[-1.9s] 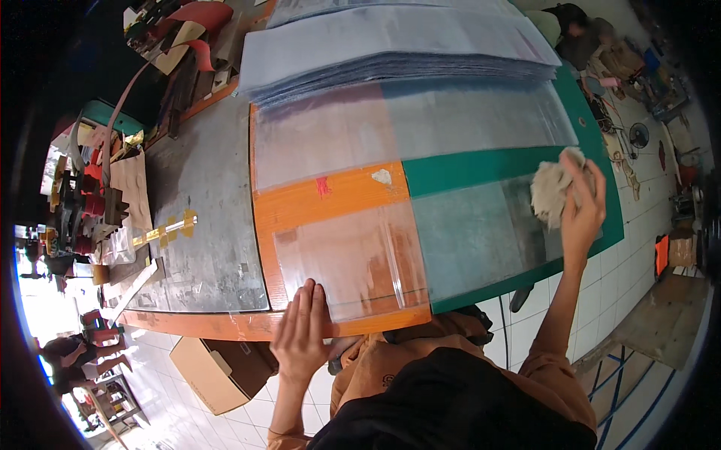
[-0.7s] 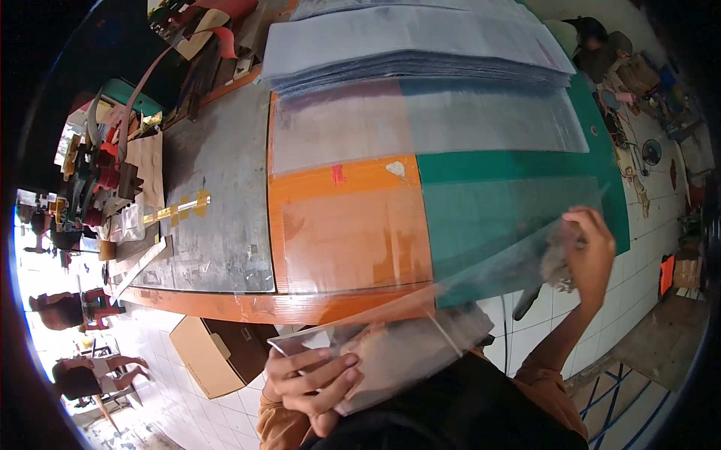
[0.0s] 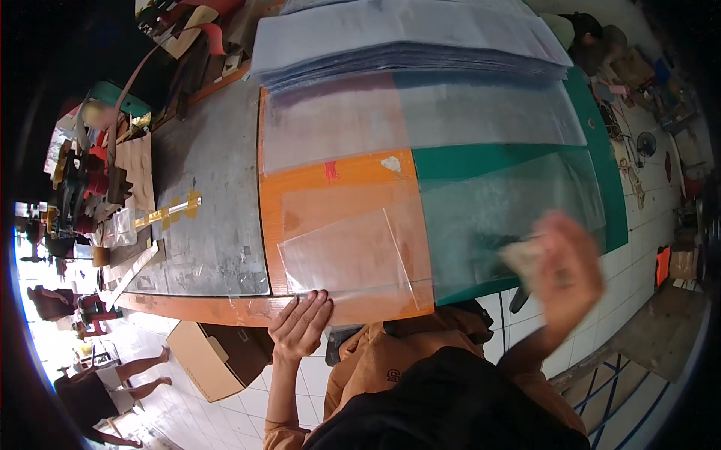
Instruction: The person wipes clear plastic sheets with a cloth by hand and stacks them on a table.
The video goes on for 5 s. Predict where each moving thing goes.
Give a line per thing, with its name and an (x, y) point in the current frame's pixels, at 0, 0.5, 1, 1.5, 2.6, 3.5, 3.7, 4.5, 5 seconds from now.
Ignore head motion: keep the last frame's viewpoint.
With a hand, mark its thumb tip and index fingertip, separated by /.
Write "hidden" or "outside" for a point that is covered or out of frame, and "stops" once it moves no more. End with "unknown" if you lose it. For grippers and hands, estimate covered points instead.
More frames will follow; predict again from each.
beige wiping cloth: (525, 259) (557, 175) (608, 241) (396, 364) (428, 276) (414, 303) (390, 322) (351, 355) (372, 258)
clear plastic sheet: (439, 242) (439, 243) (432, 245) (435, 244) (457, 257) (457, 248) (466, 265) (411, 265) (416, 240)
left hand: (322, 308)/(325, 306) (311, 318)/(310, 316) (333, 323)/(334, 321) (353, 312)/(347, 304) (383, 332)/(395, 317) (460, 213)/(459, 228) (484, 233)/(476, 242) (262, 271)/(286, 258) (308, 305)/(319, 301)
right hand: (524, 254)/(530, 235) (552, 172)/(554, 161) (652, 230)/(638, 199) (420, 370)/(398, 327) (456, 241)/(431, 233) (404, 299)/(393, 273) (385, 317)/(364, 278) (358, 349)/(315, 309) (373, 280)/(385, 232)

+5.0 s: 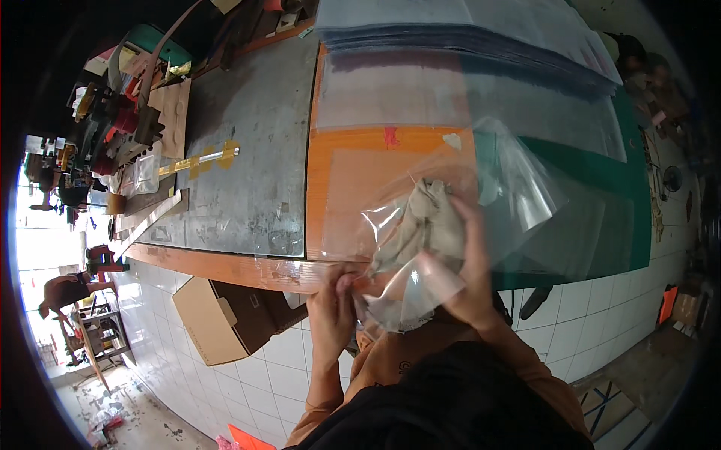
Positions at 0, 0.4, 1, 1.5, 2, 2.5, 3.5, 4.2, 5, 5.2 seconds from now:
beige wiping cloth: (422, 231) (402, 248) (514, 224) (496, 229) (544, 219) (545, 223) (562, 216) (464, 279) (471, 326) (619, 256)
clear plastic sheet: (467, 219) (457, 223) (456, 239) (455, 227) (461, 231) (472, 221) (460, 234) (480, 232) (452, 237) (459, 221)
left hand: (343, 272)/(353, 270) (349, 285)/(354, 272) (302, 284)/(311, 273) (300, 246)/(305, 244) (279, 257)/(289, 249) (273, 267)/(286, 254) (597, 154)/(584, 159) (638, 210)/(631, 210) (349, 194)/(344, 157) (342, 218)/(321, 159)
right hand: (419, 254)/(439, 206) (413, 269)/(415, 226) (536, 209)/(538, 170) (501, 236)/(503, 198) (550, 215)/(553, 178) (548, 188)/(542, 157) (566, 217)/(580, 189) (425, 257)/(448, 221) (508, 340)/(481, 315) (622, 276)/(619, 253)

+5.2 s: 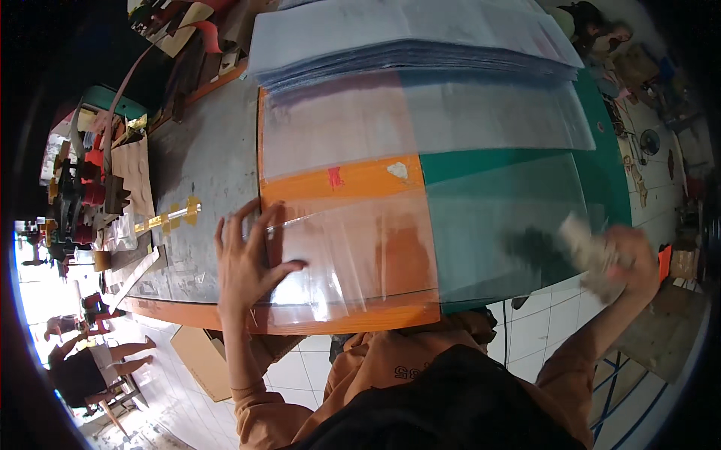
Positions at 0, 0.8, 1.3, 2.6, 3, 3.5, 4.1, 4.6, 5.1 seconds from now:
beige wiping cloth: (594, 256) (590, 195) (590, 195) (590, 195) (599, 192) (378, 254) (611, 234) (599, 243) (605, 246)
clear plastic sheet: (422, 242) (383, 147) (421, 119) (418, 119) (423, 116) stops
clear plastic sheet: (431, 242) (431, 242) (431, 242) (431, 242) (432, 263) (432, 246) (437, 252) (431, 253) (436, 242)
left hand: (304, 260)/(275, 207) (160, 210)/(147, 216) (264, 182)/(271, 167) (296, 175)/(257, 116) (326, 284)/(295, 225) (327, 279)/(288, 230) (319, 268)/(284, 223) (307, 271)/(299, 256) (293, 311)/(285, 307)
right hand: (599, 275)/(594, 251) (591, 124)/(588, 112) (598, 137)/(594, 128) (573, 155)/(580, 98) (605, 189)/(613, 176) (401, 267)/(385, 246) (625, 202)/(621, 206) (590, 218)/(586, 187) (618, 240)/(622, 225)

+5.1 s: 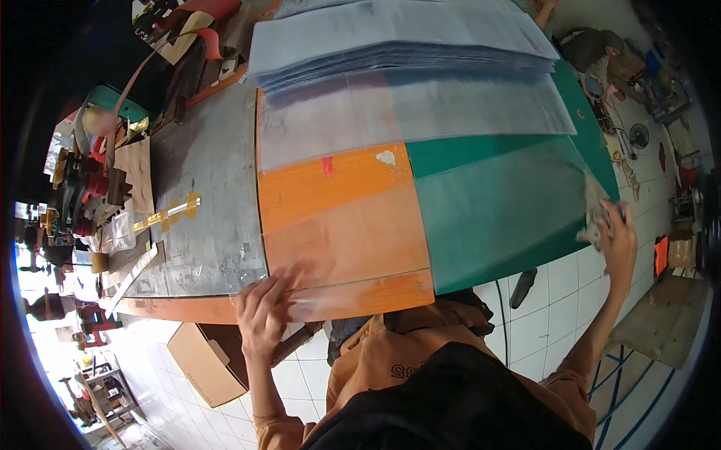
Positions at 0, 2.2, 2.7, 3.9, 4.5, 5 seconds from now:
beige wiping cloth: (593, 211) (439, 319) (436, 305) (508, 226) (511, 207) (508, 207)
clear plastic sheet: (428, 231) (446, 231) (447, 231) (425, 245) (402, 234) (391, 236)
left hand: (289, 301)/(281, 295) (368, 298)/(364, 296) (378, 287)/(361, 295) (287, 340)/(300, 309) (246, 272)/(225, 213) (564, 144)/(555, 156)
right hand: (609, 217)/(611, 202) (441, 306)/(422, 289) (441, 291)/(419, 271) (542, 199)/(527, 184) (541, 203)/(538, 179) (530, 207)/(525, 183)

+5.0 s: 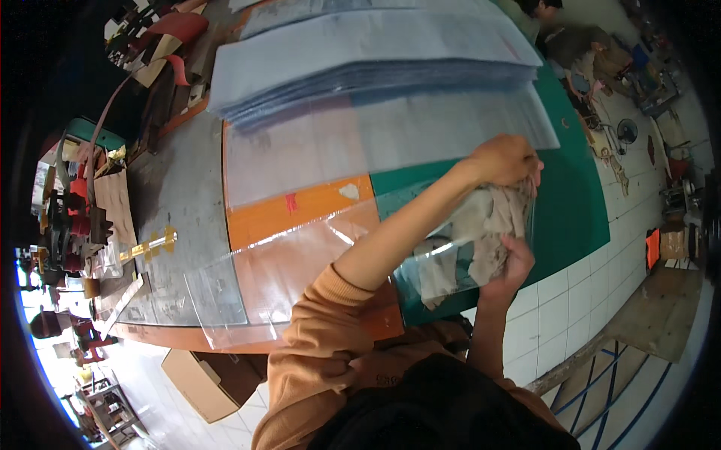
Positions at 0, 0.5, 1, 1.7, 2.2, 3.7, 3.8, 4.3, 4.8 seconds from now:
beige wiping cloth: (482, 234) (489, 234) (414, 283) (425, 280) (358, 342) (562, 207) stops
clear plastic sheet: (366, 259) (369, 261) (363, 274) (374, 275) (368, 266) (377, 136) stops
left hand: (545, 165)/(534, 177) (540, 162)/(531, 164) (572, 176)/(558, 187) (491, 173)/(489, 164) (510, 198)/(515, 193) (246, 204)/(249, 186) (246, 202)/(243, 179) (257, 195)/(225, 155) (236, 185)/(224, 165)
right hand: (506, 233)/(502, 205) (515, 240)/(521, 218) (415, 281)/(426, 236) (437, 274)/(437, 234) (389, 351)/(361, 337) (562, 148)/(540, 124) (555, 151)/(542, 122) (550, 133)/(552, 111) (554, 127)/(555, 114)

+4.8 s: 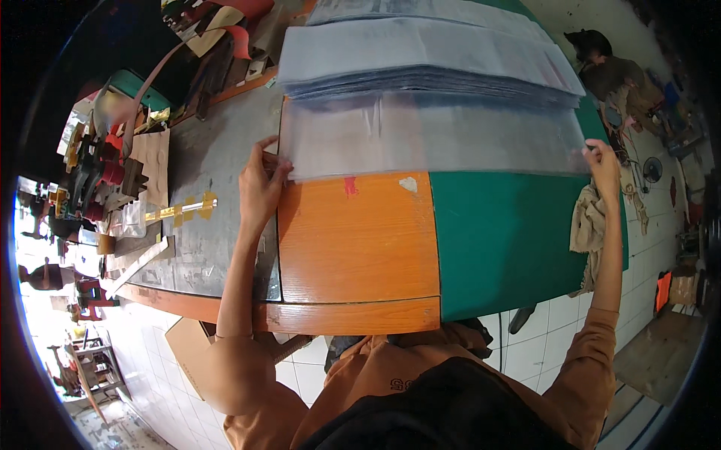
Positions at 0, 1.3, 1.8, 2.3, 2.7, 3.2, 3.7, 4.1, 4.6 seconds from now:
clear plastic sheet: (434, 135) (447, 131) (436, 142) (431, 138) (408, 137) (410, 138) (411, 136) (411, 139) (404, 136)
left hand: (288, 163)/(279, 142) (271, 117)/(272, 110) (288, 181)/(294, 163) (293, 156)/(303, 142) (299, 173)/(291, 141) (306, 170)/(302, 160) (305, 154)/(293, 135) (306, 173)/(308, 150) (302, 175)/(301, 133)
right hand: (589, 153)/(591, 141) (649, 144)/(652, 152) (589, 142)/(579, 131) (426, 139)/(422, 115) (343, 151)/(325, 128) (337, 159)/(334, 146) (347, 150)/(337, 140) (344, 149)/(331, 137) (341, 146)/(323, 129)

